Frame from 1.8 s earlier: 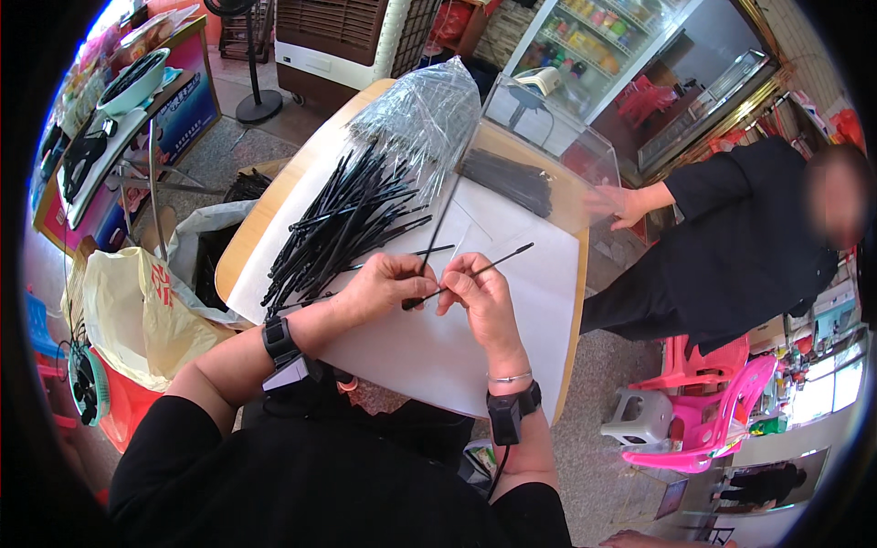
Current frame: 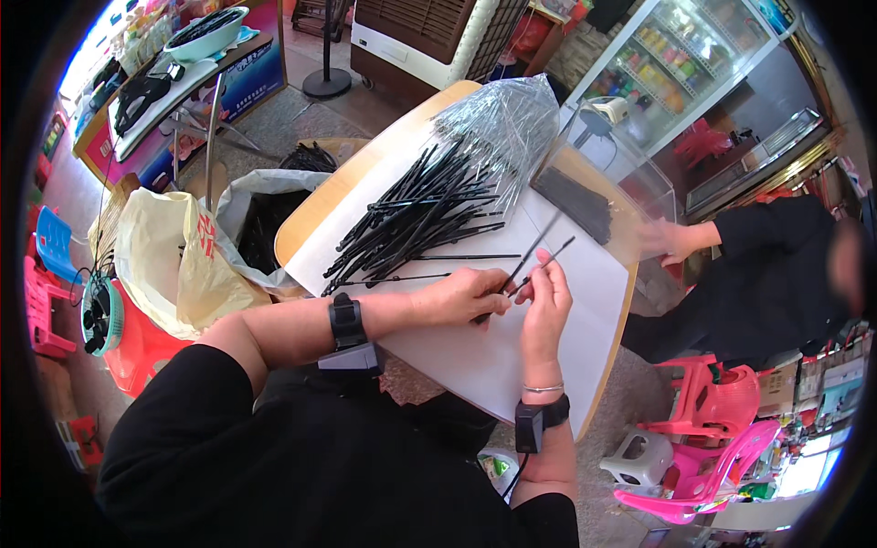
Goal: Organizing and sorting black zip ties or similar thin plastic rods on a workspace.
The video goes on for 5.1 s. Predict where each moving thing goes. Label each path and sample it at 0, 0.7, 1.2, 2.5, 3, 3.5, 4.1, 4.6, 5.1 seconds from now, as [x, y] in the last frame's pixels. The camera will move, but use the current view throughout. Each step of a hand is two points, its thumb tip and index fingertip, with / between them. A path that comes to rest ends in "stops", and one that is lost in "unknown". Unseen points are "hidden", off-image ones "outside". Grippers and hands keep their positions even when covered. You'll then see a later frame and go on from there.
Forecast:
black hinged rod: [518, 278] [566, 285] [542, 346] stops
black hinged rod: [408, 278] [408, 278] [462, 276] [473, 299] [451, 269] [461, 286] [491, 298] [470, 327] [511, 234]
left hand: [508, 296]/[508, 294] [441, 271]/[440, 263] [446, 277]/[453, 268] [461, 303]/[473, 288] [387, 249]/[391, 234] [393, 237]/[401, 208] [434, 285]/[421, 294] [458, 326]/[467, 330] [486, 268]/[491, 269]
right hand: [538, 270]/[535, 252] [541, 302]/[552, 303] [492, 319]/[501, 323] [485, 304]/[487, 295] [526, 256]/[511, 262] [569, 268]/[545, 268] [611, 282]/[595, 283] [546, 281]/[543, 274] [552, 261]/[562, 249]

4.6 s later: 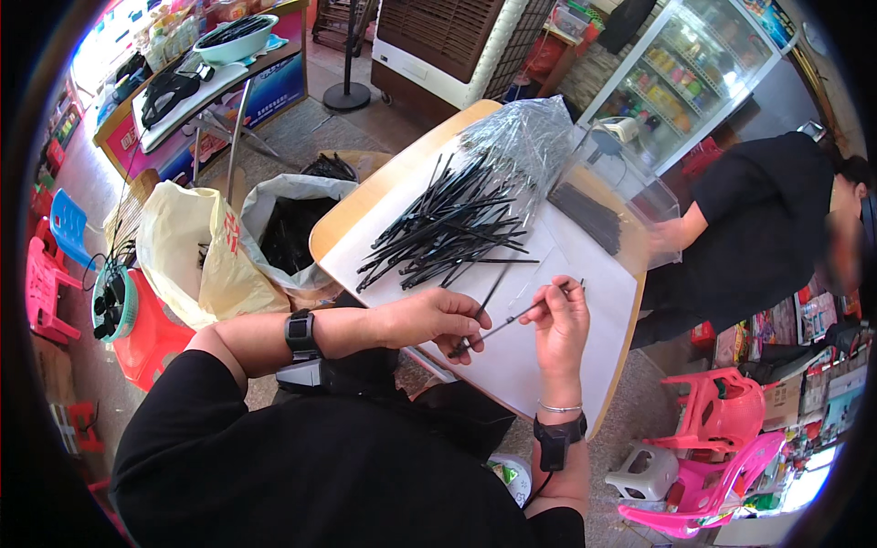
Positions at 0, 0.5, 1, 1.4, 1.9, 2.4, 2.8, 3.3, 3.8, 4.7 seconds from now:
black hinged rod: [491, 326] [526, 245] [519, 242] [525, 236] [526, 226] [519, 221] [518, 214] [523, 220] [534, 255] [533, 276]
thin metal wire: hidden hidden hidden hidden hidden hidden hidden [548, 276] [583, 272] [561, 265]
left hand: [479, 325]/[486, 331] [503, 275]/[508, 277] [505, 282]/[509, 276] [503, 277]/[507, 272] [503, 277]/[506, 272] [500, 273]/[502, 267] [498, 267]/[500, 260] [502, 268]/[503, 266] [507, 288]/[516, 283] [509, 296]/[523, 288]
right hand: [559, 285]/[556, 280] [563, 274]/[572, 262] [560, 276]/[564, 274] [565, 272]/[559, 262] [585, 245]/[580, 240] [555, 239]/[555, 238] [528, 262]/[535, 268] [568, 269]/[558, 264] [567, 273]/[562, 271] [543, 275]/[541, 272]

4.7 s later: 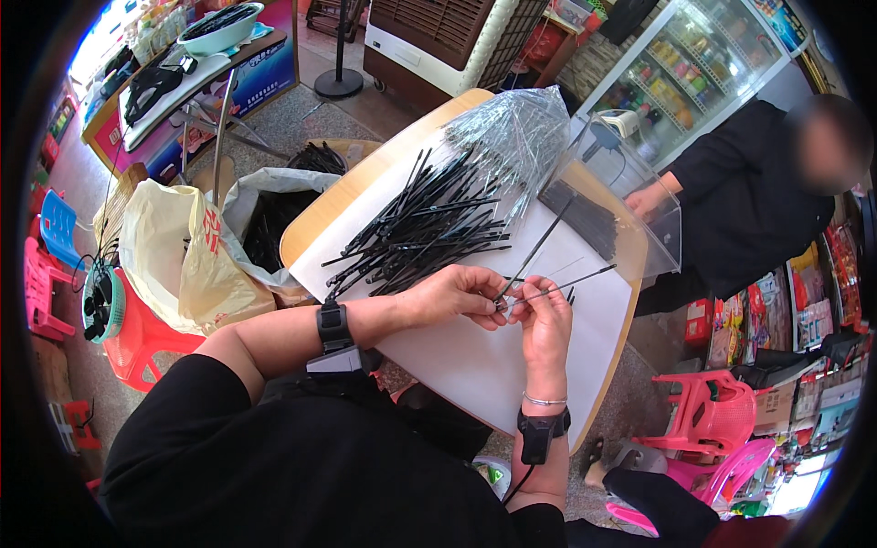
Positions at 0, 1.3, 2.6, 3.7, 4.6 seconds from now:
black hinged rod: [521, 285] [513, 289] [490, 284] [572, 347] [585, 333]
black hinged rod: [515, 279] [515, 279] [515, 279] [515, 279] [469, 312]
left hand: [493, 307]/[508, 298] [494, 295]/[489, 297] [501, 302]/[505, 302] [451, 277]/[453, 262] [444, 274]/[452, 257]
right hand: [531, 284]/[530, 280] [525, 291]/[521, 286] [515, 291]/[512, 293] [581, 326]/[594, 321] [529, 291]/[527, 284]

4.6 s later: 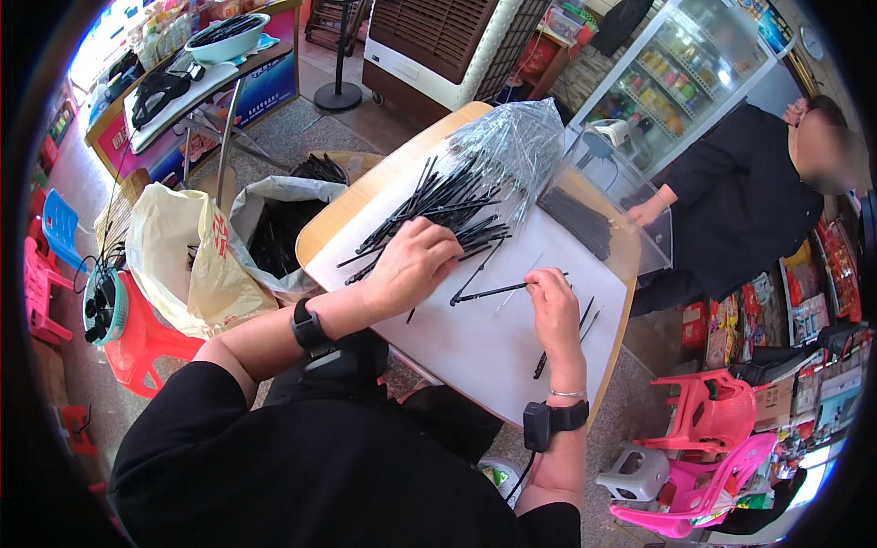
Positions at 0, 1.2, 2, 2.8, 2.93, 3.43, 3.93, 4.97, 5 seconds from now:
black hinged rod: [486, 292] [509, 286] [518, 290] [518, 295] [518, 298] stops
thin metal wire: [518, 284] hidden [564, 278] [560, 277] [559, 276] [556, 274] [558, 274] stops
left hand: [453, 271]/[461, 255] [499, 290]/[510, 281] [503, 300]/[515, 289] [504, 303]/[516, 291] [505, 306]/[517, 294] stops
right hand: [532, 286]/[530, 280] [554, 285]/[556, 283] [539, 286]/[541, 282] [536, 288]/[537, 285] stops

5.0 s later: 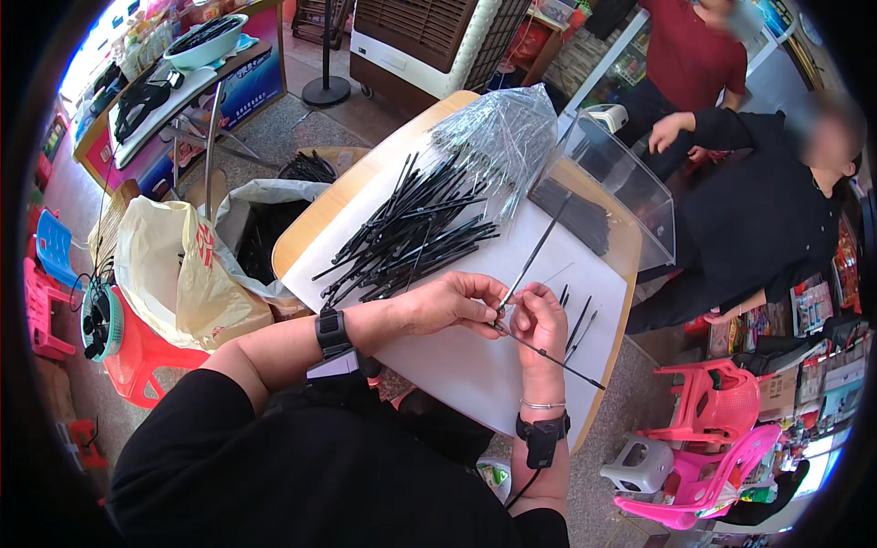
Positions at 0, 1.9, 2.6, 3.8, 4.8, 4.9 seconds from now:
black hinged rod: [504, 310] [490, 302] [481, 294] [541, 295] [573, 322] [573, 322]
black hinged rod: hidden hidden hidden hidden [485, 272] [505, 263]
left hand: [492, 314]/[509, 302] [495, 313]/[493, 310] [499, 301]/[502, 299] [498, 330]/[509, 314] [419, 233]/[423, 230] [437, 228]/[440, 231]
right hand: [530, 293]/[530, 289] [527, 296]/[519, 291] [508, 291]/[508, 285] [535, 299]/[543, 286] [478, 295]/[491, 267] [493, 299]/[508, 269]

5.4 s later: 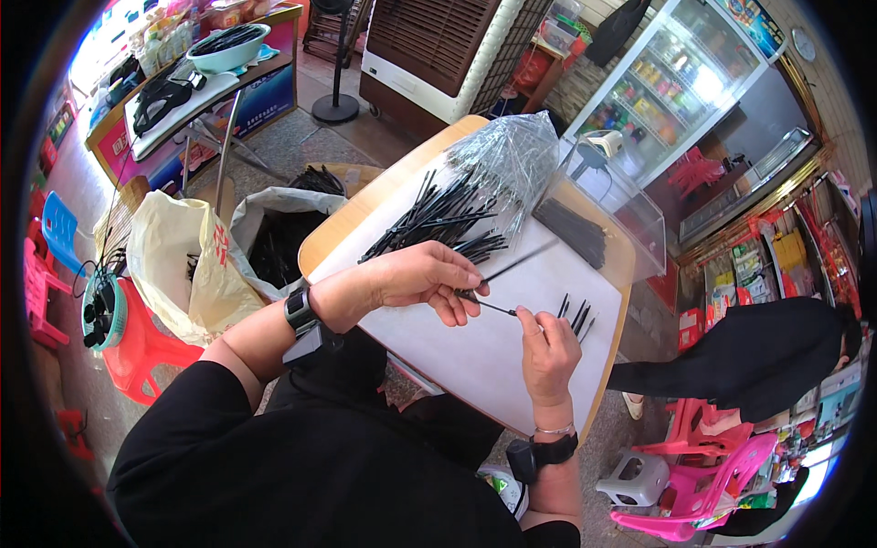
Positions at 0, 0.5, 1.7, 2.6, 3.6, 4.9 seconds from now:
black hinged rod: [486, 292] [457, 218] [477, 230] [474, 223] [497, 269] [519, 296]
thin metal wire: hidden hidden [514, 214] [516, 258] hidden [548, 275]
left hand: [476, 275]/[484, 291] [455, 243]/[457, 250] [456, 279]/[455, 280] [455, 270]/[455, 273] [478, 290]/[478, 291] [500, 310]/[509, 303]
right hand: [533, 327]/[525, 310] [526, 275]/[534, 260] [510, 223]/[522, 227] [513, 289]/[522, 288] [575, 343]/[578, 342] [542, 290]/[538, 290]

